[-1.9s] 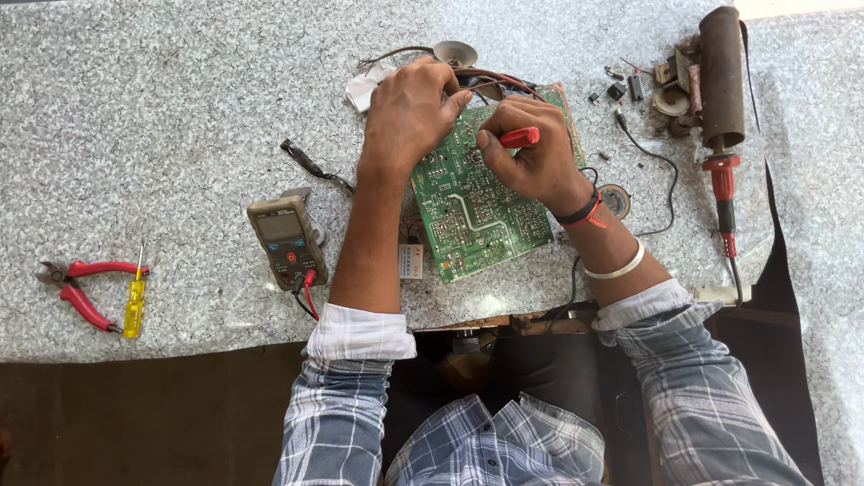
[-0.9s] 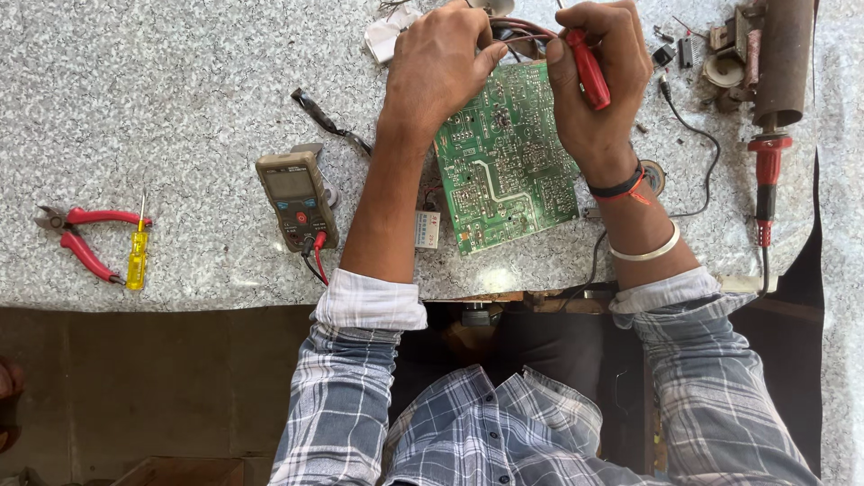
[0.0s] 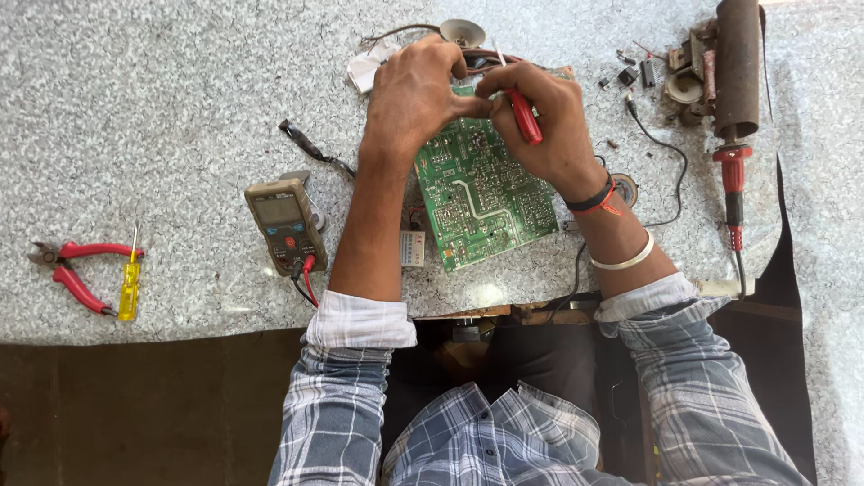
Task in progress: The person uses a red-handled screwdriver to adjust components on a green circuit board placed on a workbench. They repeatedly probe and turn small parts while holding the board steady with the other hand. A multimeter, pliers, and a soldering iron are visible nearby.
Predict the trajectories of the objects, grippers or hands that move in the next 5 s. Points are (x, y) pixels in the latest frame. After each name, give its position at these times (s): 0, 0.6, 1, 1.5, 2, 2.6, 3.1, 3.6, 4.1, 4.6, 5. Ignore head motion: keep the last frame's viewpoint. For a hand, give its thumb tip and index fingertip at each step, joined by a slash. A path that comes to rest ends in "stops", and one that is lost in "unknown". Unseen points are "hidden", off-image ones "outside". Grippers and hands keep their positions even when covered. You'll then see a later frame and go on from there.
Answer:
red-handled screwdriver: (516, 99) (517, 107) (519, 107) (512, 114) (513, 109) (514, 109) (520, 108) (518, 111) (518, 110) (523, 125) (521, 122)
left hand: (491, 116)/(457, 75) (496, 119)/(462, 78) (501, 120)/(462, 82) (493, 122)/(460, 87) (496, 122)/(462, 84) (495, 121)/(462, 82) (496, 120)/(464, 84) (496, 119)/(465, 85) (497, 118)/(464, 86) (500, 127)/(469, 95) (498, 129)/(468, 96)
right hand: (498, 99)/(490, 86) (504, 107)/(493, 95) (504, 107)/(493, 95) (498, 115)/(487, 104) (501, 111)/(488, 99) (502, 114)/(490, 99) (504, 110)/(496, 96) (503, 113)/(495, 99) (502, 113)/(493, 102) (505, 127)/(499, 114) (502, 124)/(496, 111)

